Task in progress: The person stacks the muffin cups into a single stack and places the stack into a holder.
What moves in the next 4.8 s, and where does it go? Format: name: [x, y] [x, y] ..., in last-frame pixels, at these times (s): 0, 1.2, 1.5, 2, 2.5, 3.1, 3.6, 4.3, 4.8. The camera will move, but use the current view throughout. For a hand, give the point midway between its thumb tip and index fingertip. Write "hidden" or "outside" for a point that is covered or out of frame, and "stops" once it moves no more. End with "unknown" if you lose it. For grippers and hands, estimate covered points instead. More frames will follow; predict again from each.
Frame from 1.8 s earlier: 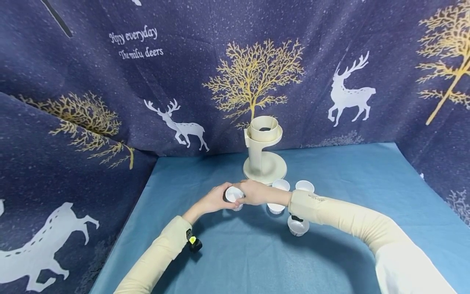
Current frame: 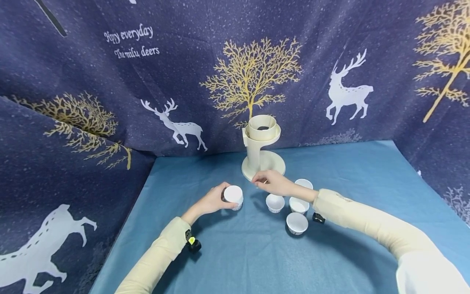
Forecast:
white muffin cup: [275, 203] [275, 203] [276, 202] [276, 203] [273, 200] [269, 197] [266, 196] [263, 197] [262, 198]
right hand: [253, 184] [270, 197] [272, 201] [273, 204] [270, 202] [266, 198] [262, 197] [259, 197] [258, 199]

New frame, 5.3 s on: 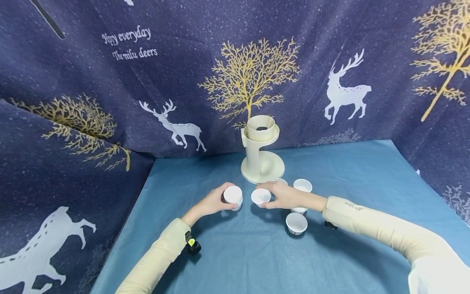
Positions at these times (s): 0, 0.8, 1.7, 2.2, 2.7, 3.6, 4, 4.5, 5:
white muffin cup: [261, 198] [260, 197] [258, 196] [257, 195] [254, 193] [244, 186] [238, 187] [233, 189] [232, 192]
right hand: [257, 199] [256, 200] [255, 200] [254, 198] [250, 194] [240, 187] [234, 187] [230, 189] [229, 191]

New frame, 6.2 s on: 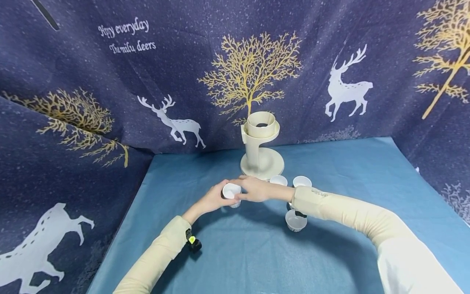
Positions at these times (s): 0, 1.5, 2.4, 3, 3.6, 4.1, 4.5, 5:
right hand: [230, 191] [242, 187] [256, 179] [264, 176] [269, 176] [274, 179] [278, 182] [277, 183]

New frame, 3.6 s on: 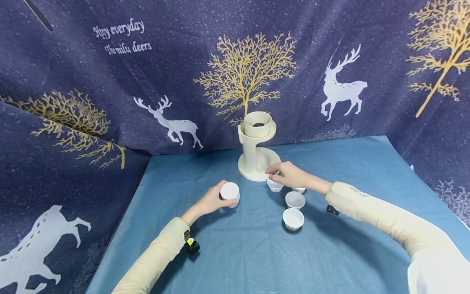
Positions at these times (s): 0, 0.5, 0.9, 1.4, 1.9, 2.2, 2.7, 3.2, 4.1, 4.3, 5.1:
white muffin cup: [275, 184] [276, 183] [276, 183] [275, 183] [273, 183] [271, 183] [269, 184] [268, 184] [267, 185] [267, 184] [260, 184]
right hand: [266, 176] [271, 178] [275, 181] [274, 182] [272, 182] [270, 182] [267, 184] [266, 186] [265, 186] [264, 185] [258, 186]

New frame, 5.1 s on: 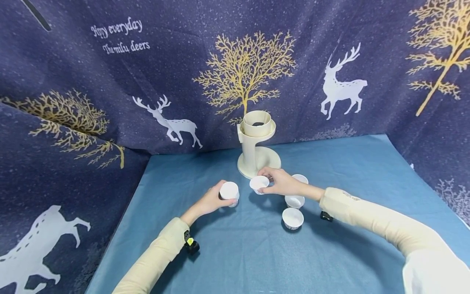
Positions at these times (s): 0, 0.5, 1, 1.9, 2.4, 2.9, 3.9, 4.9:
white muffin cup: [259, 184] [255, 185] [252, 184] [246, 182] [242, 181] [236, 183] [228, 187] [229, 191]
right hand: [258, 185] [253, 185] [250, 186] [244, 183] [239, 182] [233, 184] [225, 186] [226, 191]

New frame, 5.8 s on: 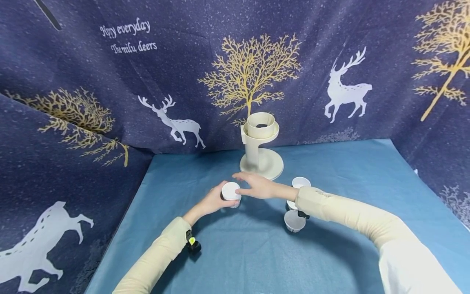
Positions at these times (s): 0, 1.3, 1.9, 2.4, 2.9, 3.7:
right hand: [233, 184] [255, 188] [263, 192] [269, 195] [274, 200] [285, 216]

